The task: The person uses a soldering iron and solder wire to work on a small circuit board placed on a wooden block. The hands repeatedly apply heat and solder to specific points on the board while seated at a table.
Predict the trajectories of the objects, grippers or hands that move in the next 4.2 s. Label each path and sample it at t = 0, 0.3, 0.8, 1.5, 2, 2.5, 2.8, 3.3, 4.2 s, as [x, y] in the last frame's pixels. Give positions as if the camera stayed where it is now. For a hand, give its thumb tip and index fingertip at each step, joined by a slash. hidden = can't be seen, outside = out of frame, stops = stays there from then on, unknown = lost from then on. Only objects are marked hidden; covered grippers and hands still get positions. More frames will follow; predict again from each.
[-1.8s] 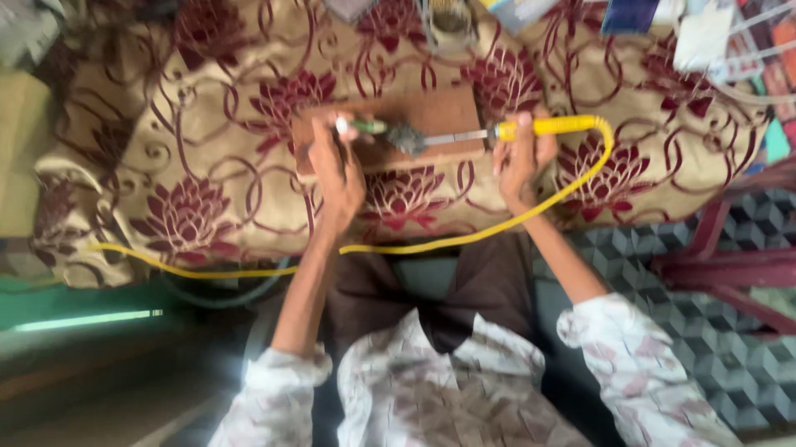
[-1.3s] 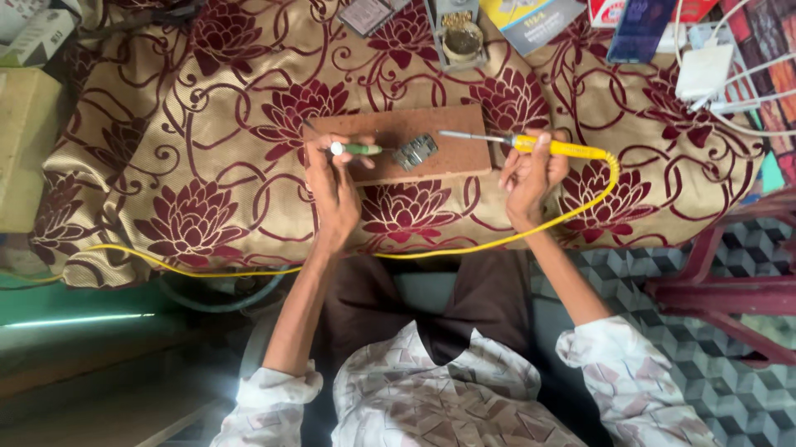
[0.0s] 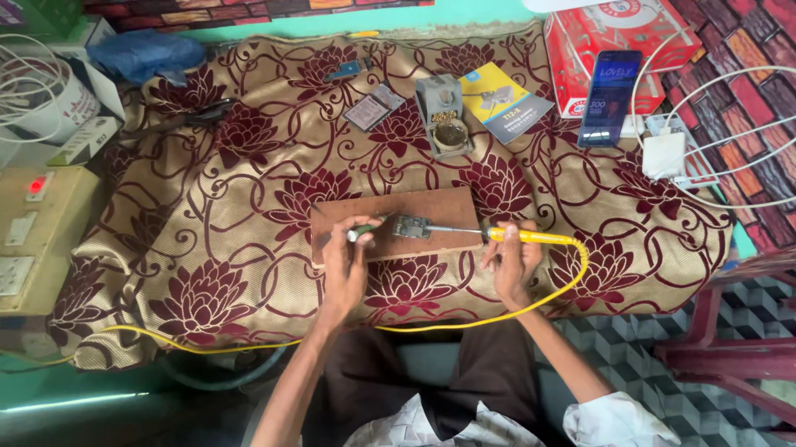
green and white screwdriver: [366, 230] [359, 232] [358, 237] [359, 239] [360, 238] [360, 244] stops
left hand: [363, 235]/[367, 222] [350, 236]/[349, 218] [350, 238]/[344, 214] [350, 240]/[338, 213] [358, 237]/[325, 209] [359, 248]/[322, 215] [357, 254]/[327, 212] [352, 259]/[320, 213] [355, 258]/[318, 214]
right hand: [512, 229]/[500, 229] [518, 226]/[505, 221] [514, 234]/[500, 234] [520, 235]/[508, 235] [522, 232]/[509, 237] [536, 233]/[522, 225] [536, 233]/[517, 233] [512, 233]/[513, 223] [511, 234]/[509, 222]

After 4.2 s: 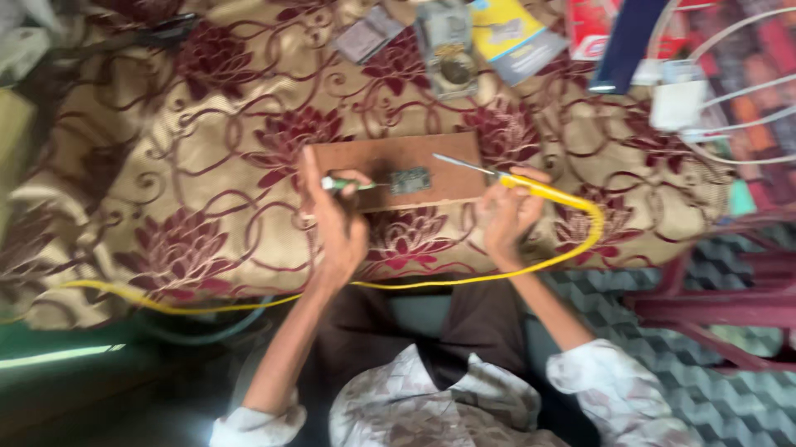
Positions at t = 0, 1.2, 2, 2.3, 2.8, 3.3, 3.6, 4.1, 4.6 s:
yellow soldering iron: [514, 181] [562, 142] [502, 89] [491, 91] [531, 133] [534, 162] [532, 164] [529, 159] [532, 155]
green and white screwdriver: [347, 185] [329, 186] [328, 182] stops
left hand: [347, 203]/[306, 148] [327, 182]/[282, 140] [325, 180]/[281, 143] [326, 181]/[283, 142] [334, 180]/[290, 141] [329, 186]/[287, 145] [329, 186]/[288, 145] [329, 188]/[288, 146] [335, 191]/[293, 144]
right hand: [518, 180]/[516, 168] [552, 151]/[570, 130] [504, 81]/[501, 64] [488, 88]/[486, 71] [543, 129]/[531, 124] [557, 157]/[532, 174] [551, 156]/[525, 165] [556, 152]/[524, 169] [556, 149]/[529, 153]

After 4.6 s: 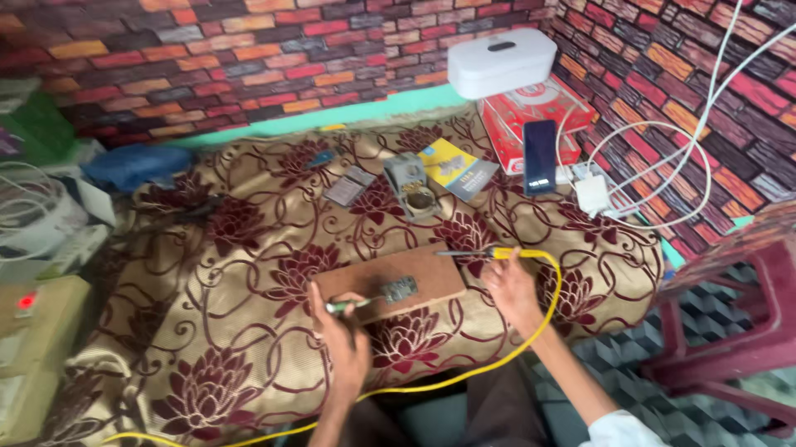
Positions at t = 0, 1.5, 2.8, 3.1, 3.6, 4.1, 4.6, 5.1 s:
yellow soldering iron: [502, 253] [499, 256] [481, 265] [466, 262] [425, 247] [383, 257] [388, 258] [393, 263]
green and white screwdriver: [348, 305] [351, 301] [337, 293] [344, 291] [357, 288] stops
small circuit board: [399, 289] [399, 289] [405, 284] [407, 285] [408, 280] stops
left hand: [349, 314]/[313, 282] [349, 310]/[321, 281] [329, 303]/[334, 275] [380, 330]/[366, 278] [432, 255]/[434, 227] [394, 254]/[402, 234] [399, 269]/[407, 242] [403, 275]/[410, 239]
right hand: [519, 245]/[500, 252] [510, 246]/[489, 249] [478, 265]/[467, 265] [462, 265]/[454, 262] [444, 284]/[446, 258] [521, 196]/[545, 167] [525, 158]/[551, 134] [520, 185]/[558, 162]

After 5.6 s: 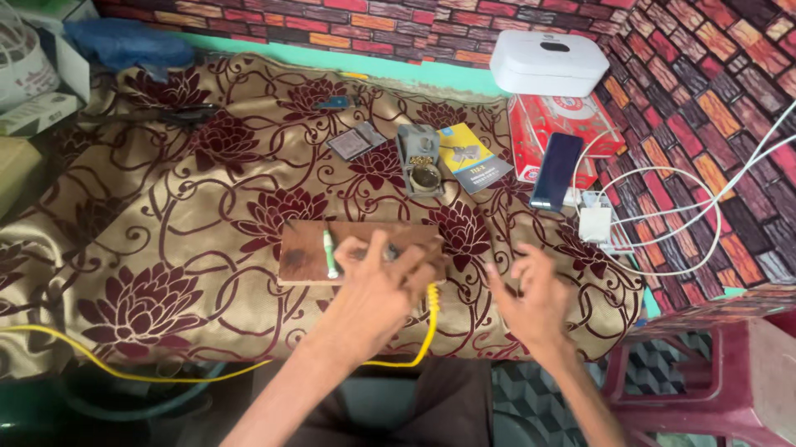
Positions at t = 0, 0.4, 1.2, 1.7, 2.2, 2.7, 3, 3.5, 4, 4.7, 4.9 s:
yellow soldering iron: [427, 276] [414, 283] [506, 269] [518, 234] [460, 208] [458, 213] [472, 253] [472, 265] [481, 265] [487, 267] [491, 266]
left hand: [403, 290]/[422, 273] [398, 303]/[413, 280] [483, 355]/[498, 317] [379, 268]/[374, 241] [322, 262]/[297, 245] [341, 289]/[314, 262] [348, 284]/[314, 250] [360, 292]/[363, 251] [384, 269]/[377, 234] [364, 266]/[371, 240] [354, 255]/[390, 231]
right hand: [491, 271]/[522, 249] [730, 373]/[762, 362] [496, 283]/[505, 270] [518, 243]/[526, 226] [459, 212]/[459, 200] [452, 214]/[455, 200] [470, 246]/[479, 237] [477, 267]/[475, 257] [487, 267]/[485, 257] [490, 269]/[488, 258] [499, 268]/[493, 257]

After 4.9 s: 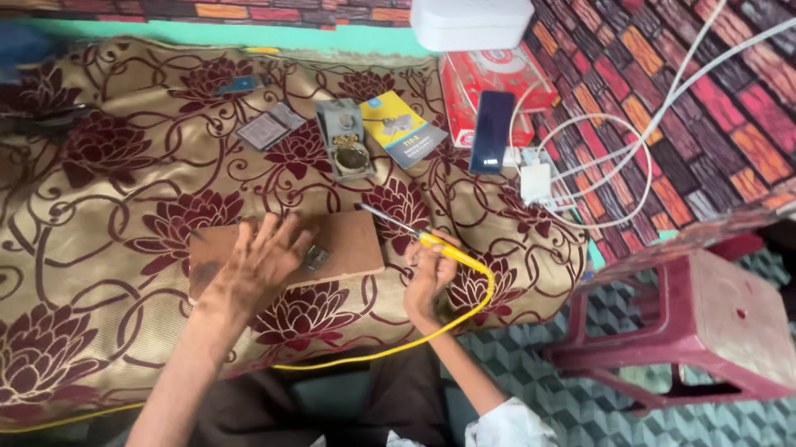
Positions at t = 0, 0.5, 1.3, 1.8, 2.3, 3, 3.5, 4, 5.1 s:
yellow soldering iron: [432, 242] [432, 241] [427, 247] [423, 249] [417, 251] [405, 256] [404, 255] [408, 257] [413, 184]
green and white screwdriver: [244, 256] [244, 256] [244, 256] [227, 259] [248, 250] [252, 251] [250, 257] stops
left hand: [279, 255]/[315, 223] [288, 267]/[268, 238] [252, 305]/[255, 269] [222, 260]/[224, 258] [235, 253]/[243, 247] [242, 251]/[254, 242] [241, 256]/[254, 232] [242, 258]/[250, 232] [241, 257]/[247, 230]
right hand: [439, 244]/[433, 233] [438, 243]/[436, 233] [440, 246]/[427, 242] [438, 249]/[421, 244] [428, 252]/[416, 247] [414, 255]/[403, 250] [414, 252]/[401, 250] [416, 249]/[405, 252] [413, 184]/[420, 177]

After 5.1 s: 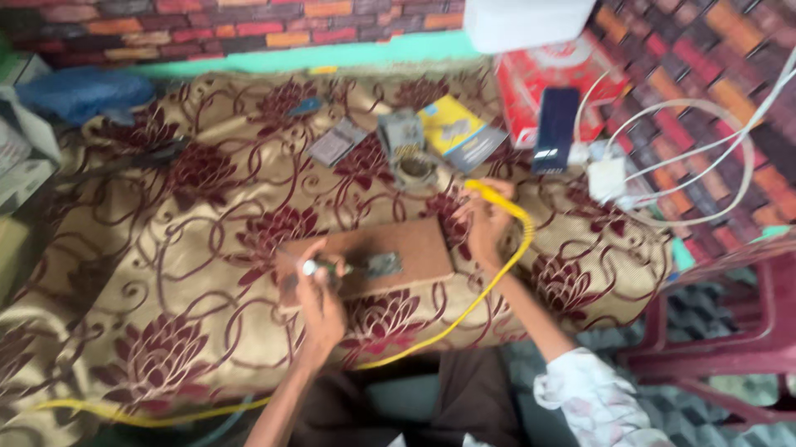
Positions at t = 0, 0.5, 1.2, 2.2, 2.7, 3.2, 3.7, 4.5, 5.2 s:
yellow soldering iron: [478, 189] [460, 189] [478, 258] [473, 245] [467, 217] [472, 232] [477, 202] [457, 184] [487, 245]
left hand: [322, 268]/[324, 242] [322, 263]/[325, 237] [325, 268]/[322, 240] [323, 262]/[313, 232] [328, 257]/[316, 224] [329, 255]/[315, 223] [325, 258]/[313, 228] [320, 262]/[312, 232] [320, 265]/[315, 237]
right hand: [477, 189]/[484, 180] [458, 186]/[460, 175] [490, 250]/[480, 255] [476, 230]/[478, 246] [465, 205]/[475, 225] [468, 219]/[477, 241] [474, 207]/[477, 195] [451, 184]/[452, 174] [502, 235]/[486, 239]

